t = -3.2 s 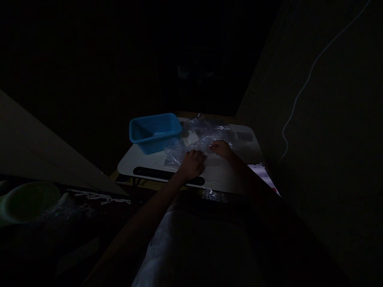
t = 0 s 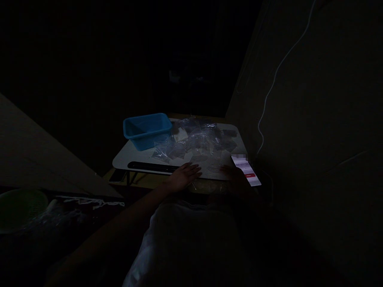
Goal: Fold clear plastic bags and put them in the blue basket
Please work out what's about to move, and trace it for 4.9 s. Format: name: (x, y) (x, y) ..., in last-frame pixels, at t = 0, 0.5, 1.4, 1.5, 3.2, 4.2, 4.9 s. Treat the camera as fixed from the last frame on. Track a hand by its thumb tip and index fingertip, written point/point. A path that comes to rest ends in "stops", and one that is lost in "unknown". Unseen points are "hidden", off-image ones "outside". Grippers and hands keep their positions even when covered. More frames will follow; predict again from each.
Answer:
left hand: (194, 180)/(202, 174) (199, 180)/(206, 175) (197, 167)/(201, 163) (197, 166)/(201, 161) (198, 167)/(198, 168) (199, 165)/(197, 160) (202, 163)/(202, 151)
right hand: (229, 181)/(218, 171) (225, 180)/(218, 177) (223, 165)/(223, 170) (222, 164)/(223, 169) (228, 164)/(226, 161) (230, 171)/(230, 163) (228, 170)/(225, 162)

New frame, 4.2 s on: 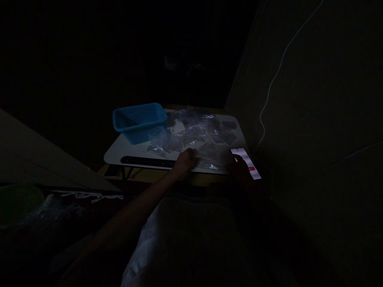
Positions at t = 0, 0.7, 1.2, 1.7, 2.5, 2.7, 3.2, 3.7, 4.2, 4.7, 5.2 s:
left hand: (197, 159)/(195, 154) (201, 157)/(200, 144) (195, 159)/(196, 153) (198, 160)/(199, 153) (198, 160)/(197, 151) (198, 160)/(198, 151) (194, 158)/(199, 149) (196, 159)/(200, 153) (196, 159)/(198, 152) (197, 160)/(195, 150) unknown
right hand: (229, 165)/(229, 156) (227, 163)/(224, 156) (223, 158)/(219, 150) (223, 158)/(218, 155) (223, 156)/(219, 152) (222, 155)/(220, 151) (223, 154)/(218, 153) (224, 155)/(219, 153) (224, 157)/(221, 150) (205, 165)/(202, 155) (215, 172)/(221, 161)

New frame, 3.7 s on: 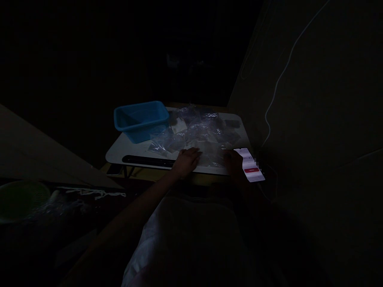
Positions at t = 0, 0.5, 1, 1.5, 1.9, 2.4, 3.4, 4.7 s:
right hand: (226, 155)/(221, 153) (226, 157)/(223, 149) (207, 165)/(204, 155) (218, 172)/(224, 161) (211, 162)/(211, 152) (212, 163)/(217, 152) (211, 163)/(216, 152) (205, 159)/(206, 149)

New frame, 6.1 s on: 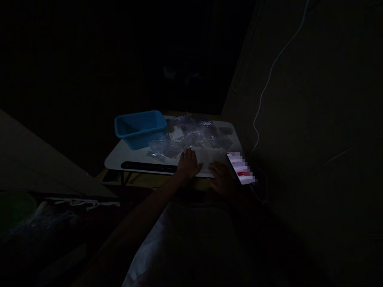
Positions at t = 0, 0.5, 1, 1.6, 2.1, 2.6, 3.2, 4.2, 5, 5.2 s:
clear plastic bag: (206, 160) (207, 162) (203, 163) (197, 149) (203, 162) (205, 162) (202, 162) (200, 161) (207, 162) (207, 161)
left hand: (202, 163)/(193, 151) (198, 173)/(200, 160) (200, 174)/(204, 169) (182, 131)/(189, 139) (191, 143)/(197, 153) (201, 149)/(201, 152) (195, 157)/(194, 154) (186, 152)/(189, 154) (203, 166)/(208, 159) (204, 158)/(206, 158)
right hand: (209, 176)/(207, 169) (212, 178)/(209, 177) (207, 171)/(203, 172) (209, 140)/(210, 143) unknown

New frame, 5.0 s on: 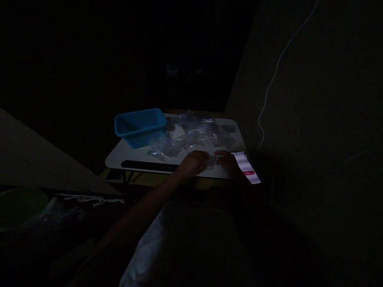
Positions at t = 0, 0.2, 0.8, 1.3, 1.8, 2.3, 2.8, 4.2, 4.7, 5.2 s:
left hand: (205, 165)/(210, 158) (206, 157)/(208, 157) (203, 153)/(205, 156) (209, 159)/(210, 152) (207, 157)/(208, 154) (202, 153)/(204, 151) (207, 160)/(208, 150) (190, 154)/(192, 154) (188, 162)/(192, 161) (196, 164)/(203, 158)
right hand: (219, 160)/(214, 153) (217, 160)/(214, 151) (211, 160)/(207, 151) (212, 157)/(208, 155) (211, 156)/(209, 157) (213, 155)/(211, 155) (213, 156)/(210, 156) (214, 161)/(208, 161) (221, 166)/(216, 162) (216, 164)/(212, 159)

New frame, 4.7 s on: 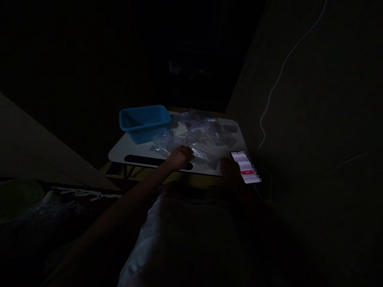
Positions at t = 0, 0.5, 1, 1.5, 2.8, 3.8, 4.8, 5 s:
left hand: (189, 160)/(193, 159) (197, 162)/(204, 157) (200, 172)/(201, 166) (203, 154)/(207, 149) (215, 160)/(207, 152) (200, 158)/(196, 149) (198, 158)/(192, 149) (199, 159)/(191, 149)
right hand: (222, 165)/(217, 161) (217, 163)/(213, 157) (207, 167)/(209, 156) (204, 169)/(213, 153) stops

